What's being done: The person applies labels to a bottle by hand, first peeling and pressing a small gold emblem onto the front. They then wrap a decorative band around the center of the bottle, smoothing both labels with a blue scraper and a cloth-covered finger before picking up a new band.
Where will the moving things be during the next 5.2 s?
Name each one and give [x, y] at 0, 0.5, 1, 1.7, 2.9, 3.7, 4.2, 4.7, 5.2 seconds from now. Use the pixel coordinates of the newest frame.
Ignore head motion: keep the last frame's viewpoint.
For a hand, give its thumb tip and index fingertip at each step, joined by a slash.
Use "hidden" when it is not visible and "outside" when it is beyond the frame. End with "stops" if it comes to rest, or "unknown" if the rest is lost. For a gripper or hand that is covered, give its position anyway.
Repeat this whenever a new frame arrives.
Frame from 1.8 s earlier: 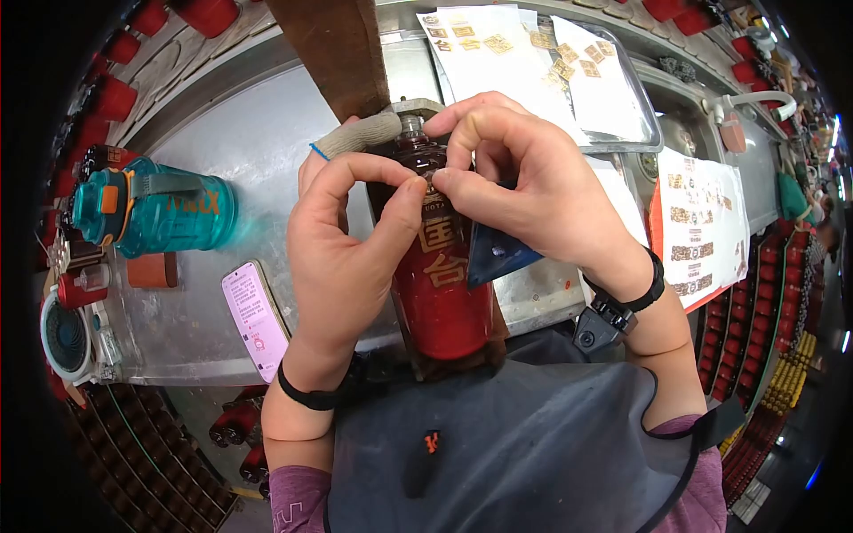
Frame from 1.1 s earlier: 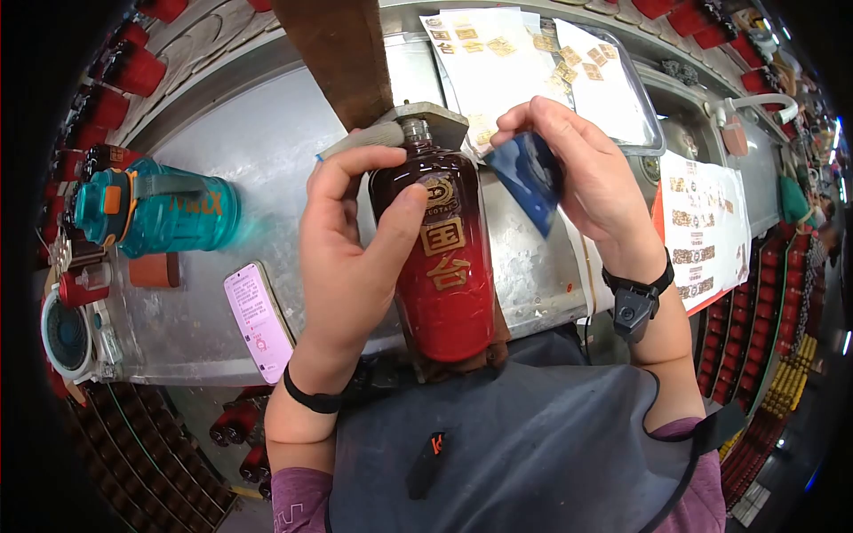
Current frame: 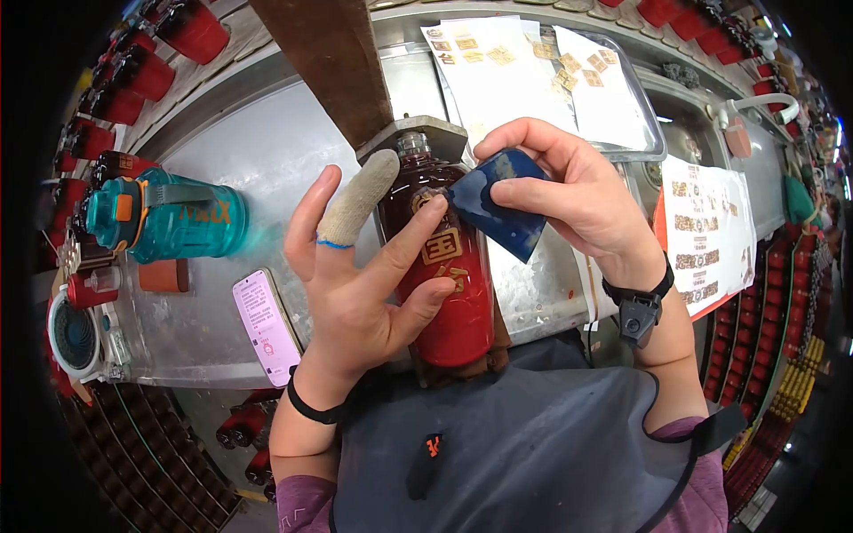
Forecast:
blue plastic scraper: [503, 200] [506, 202] [512, 207] [503, 200] [502, 206] [517, 193] [521, 162] [512, 157] [505, 169]
left hand: [458, 281]/[428, 210] [460, 277]/[430, 207] [443, 275]/[410, 203] [461, 285]/[434, 217] [466, 282]/[435, 210] [452, 281]/[421, 212] [454, 283]/[425, 213] [454, 267]/[426, 200] [447, 285]/[424, 223]
right hand: [498, 193]/[476, 153] [506, 192]/[484, 152] [511, 193]/[493, 155] [495, 190]/[473, 150] [494, 195]/[474, 157] [515, 182]/[499, 140] [519, 152]/[504, 106] [501, 146]/[484, 111] [494, 167]/[474, 127]

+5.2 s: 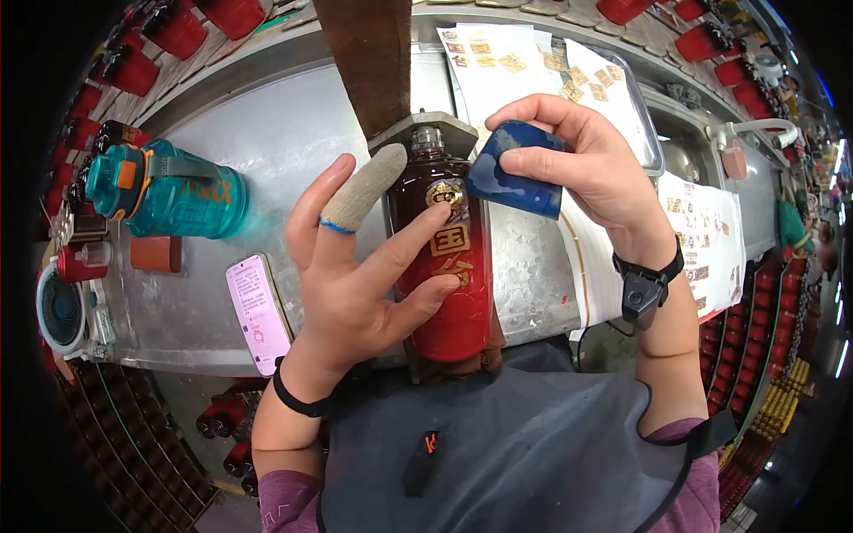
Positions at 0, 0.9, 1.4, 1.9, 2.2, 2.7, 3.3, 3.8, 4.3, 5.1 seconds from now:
blue plastic scraper: [517, 169] [529, 162] [490, 182] [484, 157] [514, 141] [511, 183] [528, 182] [482, 204] [463, 238] [467, 253]
left hand: [455, 278]/[436, 215] [465, 272]/[443, 199] [430, 273]/[400, 225] [436, 279]/[409, 227] [453, 293]/[437, 234] [448, 275]/[415, 196] [456, 349]/[394, 217] [452, 355]/[400, 238] [455, 333]/[390, 240] [455, 335]/[393, 242]
right hand: [508, 167]/[491, 128] [528, 151]/[510, 112] [473, 184]/[471, 136] [468, 164]/[464, 120] [493, 141]/[499, 99] [499, 189]/[497, 142] [519, 199]/[522, 161] [520, 253]/[483, 209] [513, 279]/[466, 236] [512, 292]/[461, 252]

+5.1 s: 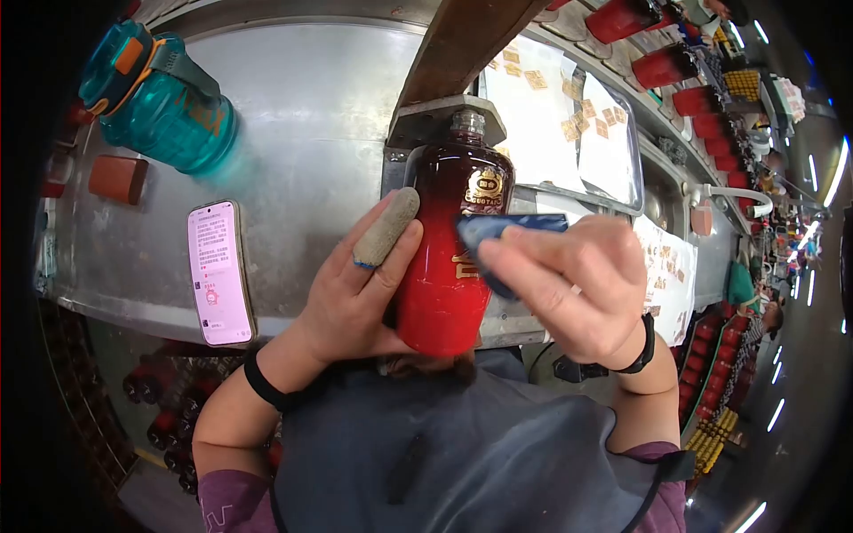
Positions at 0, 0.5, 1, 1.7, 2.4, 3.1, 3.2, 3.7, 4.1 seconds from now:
blue plastic scraper: [504, 245] [507, 245] [496, 268] [558, 256] [523, 298] [522, 305] stops
left hand: [443, 329]/[419, 218] [446, 332]/[424, 219] [443, 326]/[425, 217] [440, 326]/[423, 215] [456, 386]/[441, 246] [496, 370]/[487, 264] [497, 368]/[487, 263] [480, 358]/[468, 268] [476, 348]/[453, 258]
right hand: [534, 292]/[507, 242] [537, 288]/[516, 241] [529, 310]/[504, 273] [548, 259]/[558, 233] [525, 294]/[527, 284] [528, 301]/[515, 277] [526, 301]/[513, 277] [522, 291]/[513, 274] [523, 289]/[509, 273]

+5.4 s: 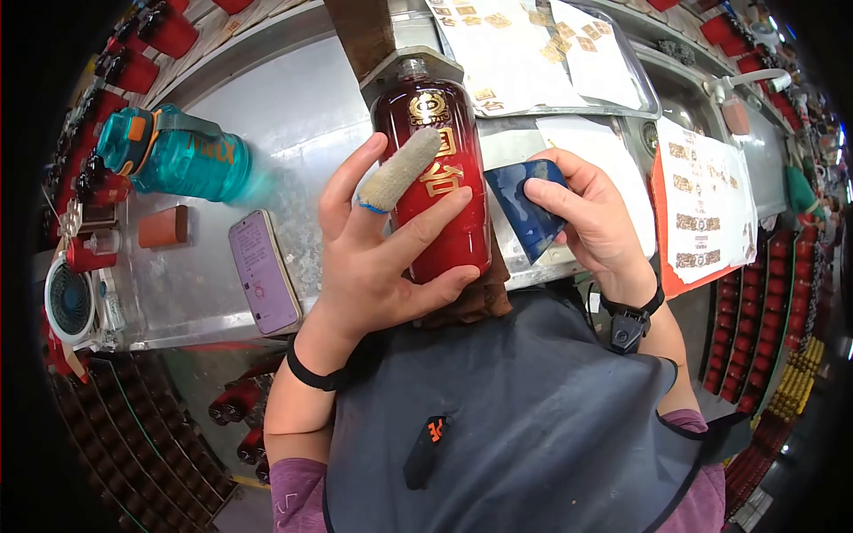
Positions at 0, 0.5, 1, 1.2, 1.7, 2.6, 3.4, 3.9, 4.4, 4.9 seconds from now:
blue plastic scraper: [528, 204] [488, 195] [468, 192] [474, 214] [479, 217] [502, 173] [504, 201] [537, 191] [508, 154] [485, 203]
left hand: [470, 264]/[456, 193] [472, 272]/[401, 145] [473, 291]/[376, 151] [473, 294]/[370, 150] [473, 295]/[370, 148] [472, 293]/[381, 150] [478, 278]/[438, 176] [480, 280]/[455, 193] [455, 270]/[432, 195] [428, 252]/[393, 182]
right hand: [528, 185]/[517, 173] [491, 185]/[488, 166] [508, 214]/[473, 183] [515, 237]/[471, 206] [517, 245]/[476, 214] [501, 181]/[502, 152] [504, 188]/[492, 181] [539, 176]/[527, 171] [504, 161]/[493, 132] [518, 245]/[476, 212]

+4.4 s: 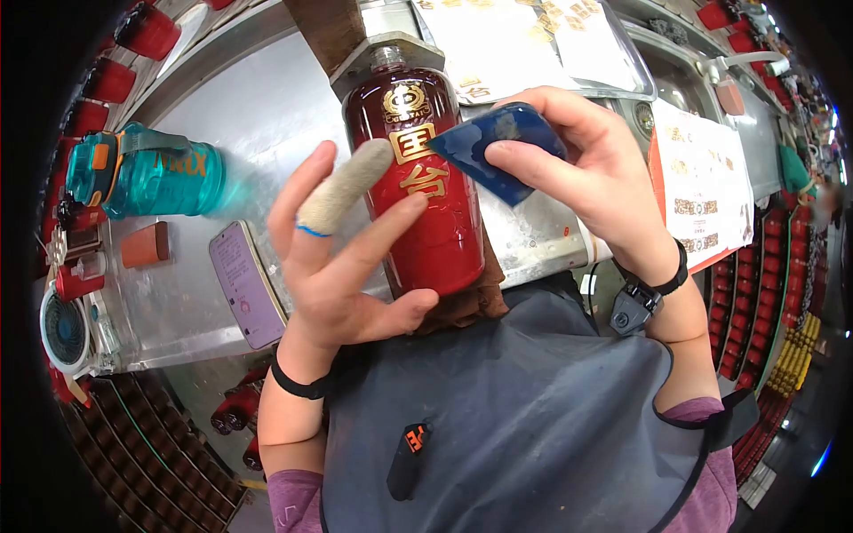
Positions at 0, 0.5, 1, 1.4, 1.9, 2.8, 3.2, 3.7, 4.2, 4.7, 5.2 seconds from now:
blue plastic scraper: [498, 151] [474, 208] [482, 229] [516, 168] [539, 169] [432, 203] [427, 292] [489, 43] [470, 99] [449, 103] [460, 327]
left hand: [444, 283]/[413, 201] [413, 267]/[368, 192] [413, 282]/[362, 201] [419, 261]/[395, 201] [437, 256]/[422, 200] [424, 278]/[354, 191] [420, 275]/[364, 191] stops
right hand: [494, 160]/[480, 126] [513, 252]/[465, 221] [517, 227]/[484, 201] [506, 160]/[513, 148] [533, 165]/[538, 149] [480, 212]/[438, 187] [483, 252]/[426, 238] [472, 100]/[462, 69] [459, 129]/[430, 97] [465, 107]/[445, 73] [498, 304]/[458, 299]

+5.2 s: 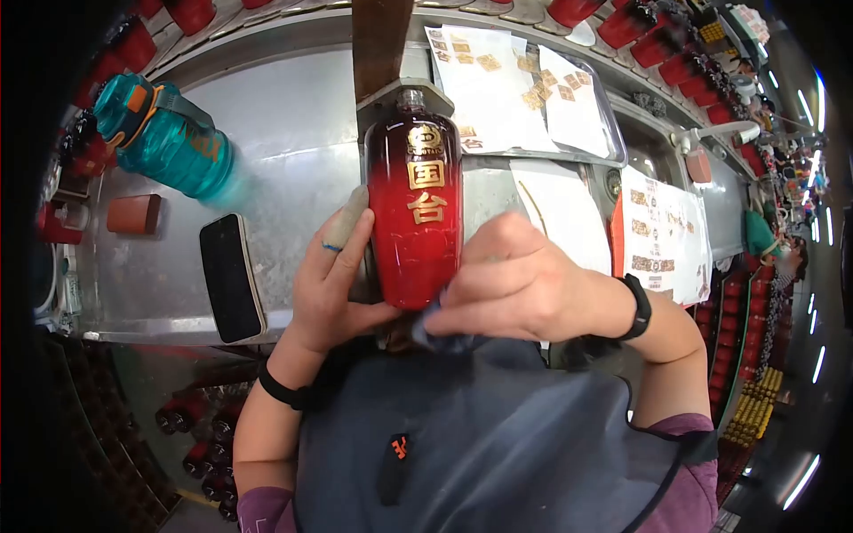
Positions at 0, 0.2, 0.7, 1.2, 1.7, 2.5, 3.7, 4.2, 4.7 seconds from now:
blue plastic scraper: [443, 330] [537, 257] [695, 273] [697, 242] [693, 250] [699, 234] hidden hidden hidden
gold patterned decorative band label: hidden hidden [692, 228] [676, 218] [668, 216] [676, 219] hidden [539, 372] hidden
left hand: [400, 288]/[378, 208] [405, 287]/[378, 207] [408, 284]/[366, 211] [402, 291]/[342, 218] [383, 282]/[341, 219] [401, 290]/[341, 218] [565, 328]/[545, 225] [528, 331]/[553, 286] [487, 300]/[503, 271]
right hand: [476, 315]/[445, 304] [546, 262]/[530, 229] [708, 238]/[691, 254] [688, 216]/[688, 212] [688, 228]/[694, 237] [694, 219]/[699, 204] [673, 206]/[673, 196] [564, 335]/[564, 323] [518, 298]/[507, 296]

